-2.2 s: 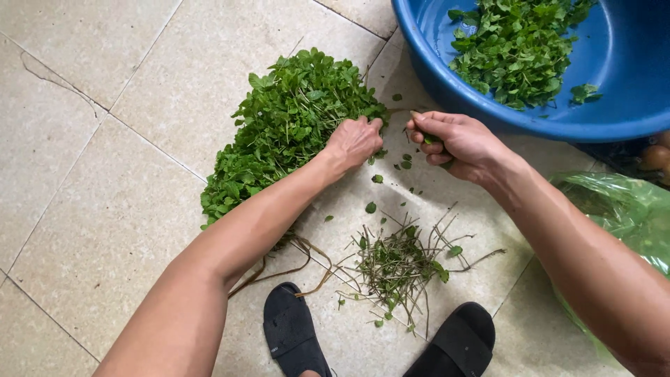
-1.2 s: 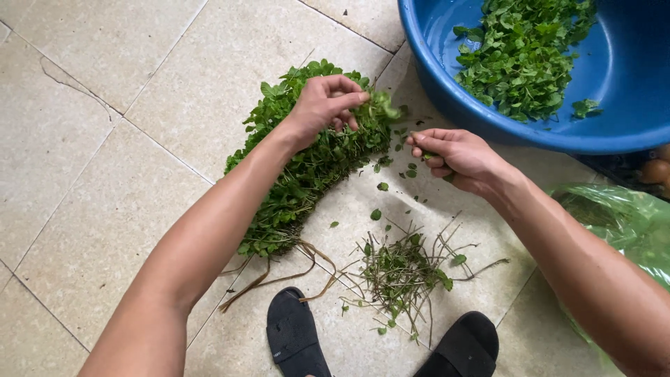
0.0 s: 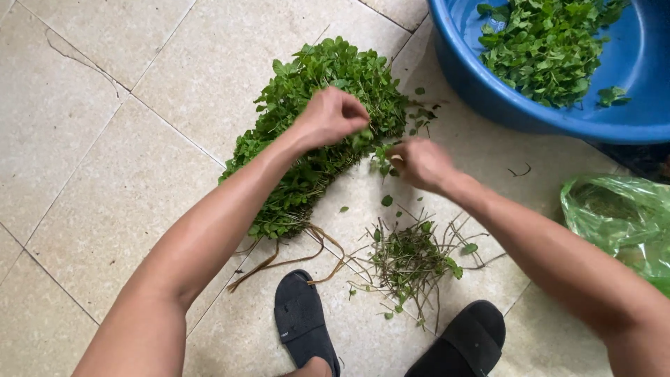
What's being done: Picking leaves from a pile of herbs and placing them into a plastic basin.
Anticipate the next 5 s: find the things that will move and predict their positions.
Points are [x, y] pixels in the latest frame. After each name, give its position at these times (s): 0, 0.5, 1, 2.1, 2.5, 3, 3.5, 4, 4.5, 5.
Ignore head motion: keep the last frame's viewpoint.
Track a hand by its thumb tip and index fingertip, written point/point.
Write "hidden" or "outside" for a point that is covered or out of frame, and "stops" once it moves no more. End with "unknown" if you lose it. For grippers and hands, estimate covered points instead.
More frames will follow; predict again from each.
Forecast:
handful of plucked herb leaves: hidden hidden hidden [441, 115] [431, 121] [420, 129] [430, 122] [429, 152] [411, 175] [463, 134]
leafy herb sprig: [363, 136] [372, 124] [393, 109] [401, 137] [375, 148] [396, 111] hidden hidden hidden hidden
small herb sprig: hidden [369, 164] [369, 164] [369, 164] [369, 164] [369, 164] [369, 164] [373, 171] [382, 180] hidden
left hand: [364, 129]/[369, 124] [366, 122]/[367, 117] [391, 107]/[393, 107] [403, 127]/[407, 120] [380, 141]/[385, 131] [385, 95]/[390, 90] [388, 205]/[387, 207] [350, 176]/[355, 186] [372, 183]/[375, 184] [352, 234]/[363, 225]
right hand: [393, 162]/[382, 156] [399, 149]/[396, 147] [399, 117]/[393, 133] [403, 115]/[396, 109] [449, 97]/[447, 121] [401, 105]/[396, 115] [428, 96]/[425, 115] [404, 145]/[392, 143] [386, 185]/[388, 189] [453, 105]/[455, 124]

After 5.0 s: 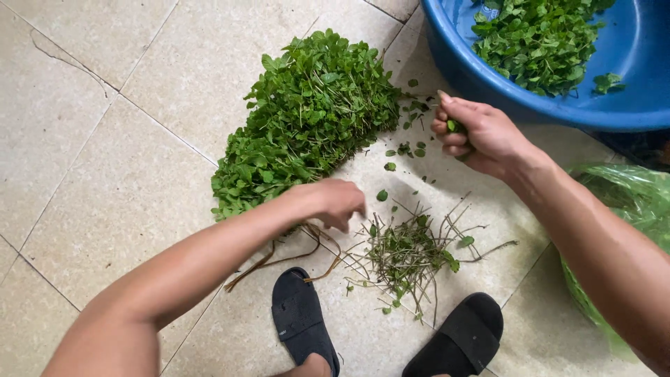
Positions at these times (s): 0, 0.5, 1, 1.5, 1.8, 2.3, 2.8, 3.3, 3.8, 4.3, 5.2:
handful of plucked herb leaves: [454, 127] [468, 132] [432, 157] [464, 154] [459, 150] [449, 133] [455, 148] [478, 140] hidden hidden hidden
left hand: [347, 231]/[357, 221] [415, 84]/[413, 87] [417, 126]/[417, 137] [388, 208]/[399, 173] [427, 116]/[419, 125] [438, 105]/[434, 118] [392, 139]/[388, 147] [429, 123]/[424, 125] [437, 60]/[421, 75] [386, 83]/[388, 87] [375, 80]/[390, 83]
right hand: [444, 97]/[446, 117] [461, 100]/[456, 119] [424, 133]/[423, 147] [455, 133]/[450, 145] [450, 127]/[445, 141] [445, 108]/[439, 121] [449, 124]/[443, 137] [456, 119]/[454, 141] outside [534, 29]/[526, 23] [397, 91]/[374, 98]

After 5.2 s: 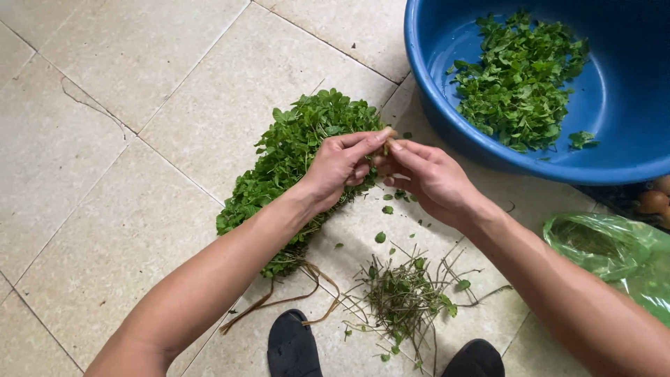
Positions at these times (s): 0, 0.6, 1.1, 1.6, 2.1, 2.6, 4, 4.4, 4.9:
leafy herb sprig: hidden hidden [396, 154] [399, 143] [385, 156] [382, 148] [381, 163] [388, 168] [392, 175]
left hand: [379, 136]/[391, 138] [379, 183]/[378, 179] [373, 251]/[382, 239] [375, 162]/[383, 145] [372, 159]/[377, 152] [373, 162]/[382, 160] [378, 161]/[380, 134] [377, 165]/[387, 132] [381, 137]/[384, 149]
right hand: [397, 145]/[377, 150] [398, 191]/[403, 203] [396, 156]/[397, 155] [401, 161]/[400, 168] [417, 145]/[405, 148] [403, 127]/[402, 122] [407, 151]/[391, 156] [387, 151]/[373, 156] [389, 158]/[384, 172]

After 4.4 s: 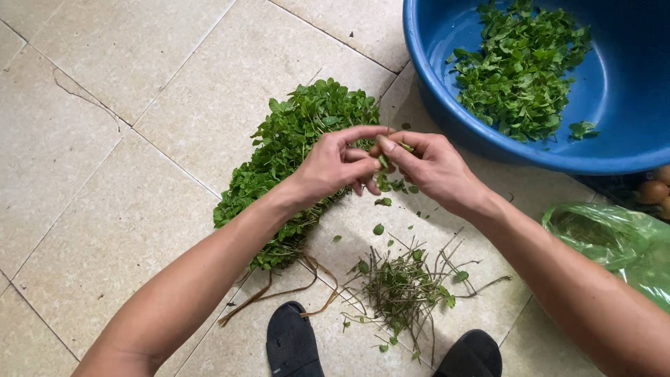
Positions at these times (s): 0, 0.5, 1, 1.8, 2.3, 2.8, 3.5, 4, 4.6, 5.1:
handful of plucked herb leaves: hidden hidden hidden hidden hidden hidden hidden [431, 147] [442, 189] [431, 166]
left hand: [374, 160]/[384, 127] [378, 131]/[381, 144] [379, 116]/[380, 127] [381, 119]/[384, 136] [389, 131]/[386, 135] [385, 129]/[382, 136] [386, 120]/[383, 131] [401, 225]/[398, 223] [388, 147]/[387, 150] [364, 108]/[364, 110]
right hand: [384, 146]/[370, 151] [386, 153]/[381, 168] [392, 140]/[386, 156] [399, 138]/[396, 163] [396, 143]/[397, 145] [405, 136]/[383, 147] [392, 149]/[377, 158] [438, 126]/[421, 133] [442, 168]/[423, 176] [430, 147]/[406, 135]

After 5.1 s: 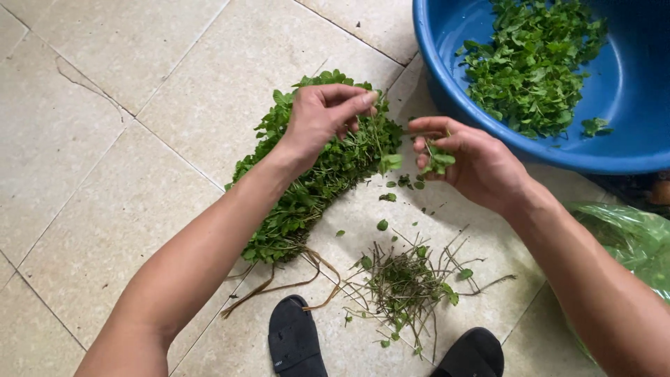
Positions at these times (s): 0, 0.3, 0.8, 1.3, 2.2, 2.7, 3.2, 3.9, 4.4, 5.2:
handful of plucked herb leaves: [438, 158] [416, 135] [436, 123] [446, 143] [437, 140] [431, 138] [453, 145] [473, 160] [457, 136] [427, 140]
long-stemmed herb sprig: [384, 147] [375, 174] [385, 126] [394, 131] [378, 206] [393, 145] hidden hidden hidden hidden
leafy herb sprig: hidden hidden hidden hidden hidden hidden hidden [414, 135] [389, 140] [390, 147]
left hand: [369, 98]/[370, 101] [379, 117]/[382, 116] [387, 140]/[376, 137] [386, 144]/[383, 125] [388, 190]/[389, 184] [379, 131]/[387, 128] [402, 201]/[401, 199] [400, 145]/[397, 148] [390, 117]/[391, 121] [378, 127]/[385, 129]
right hand: [438, 139]/[412, 127] [385, 137]/[374, 138] [395, 119]/[393, 126] [415, 138]/[406, 142] [437, 174]/[439, 172] [404, 139]/[385, 145] [445, 114]/[438, 129] [455, 134]/[443, 141] [428, 124]/[411, 129] [392, 136]/[387, 147]

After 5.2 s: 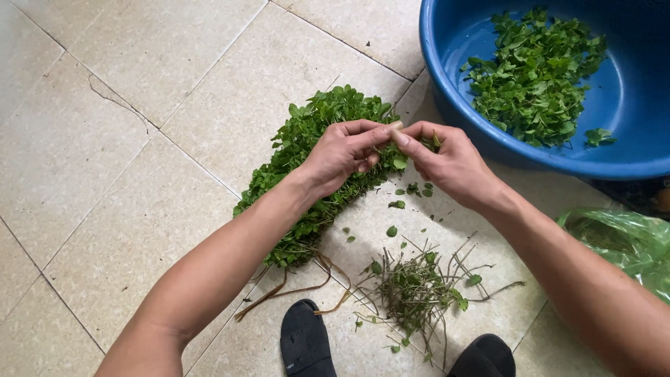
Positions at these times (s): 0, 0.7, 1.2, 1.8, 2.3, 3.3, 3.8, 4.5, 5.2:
handful of plucked herb leaves: [431, 142] [434, 144] [435, 142] [437, 161] [469, 167] [432, 136] [425, 141] [440, 164] [431, 163]
leafy herb sprig: [397, 150] [393, 147] [396, 145] [417, 141] hidden hidden hidden hidden hidden
thin herb sprig: hidden hidden hidden hidden [419, 132] [393, 124] [392, 125] hidden hidden
left hand: [385, 131]/[392, 133] [390, 123]/[388, 130] [394, 121]/[394, 127] [404, 142]/[406, 141] [410, 147]/[406, 150] [381, 131]/[387, 129] [387, 113]/[387, 122] [360, 126]/[358, 129] [382, 186]/[380, 185]
right hand: [399, 138]/[393, 150] [403, 136]/[389, 144] [405, 138]/[396, 148] [427, 136]/[419, 145] [455, 142]/[456, 153] [402, 124]/[393, 135] [398, 131]/[389, 144] [418, 146]/[403, 150] [420, 132]/[420, 152]

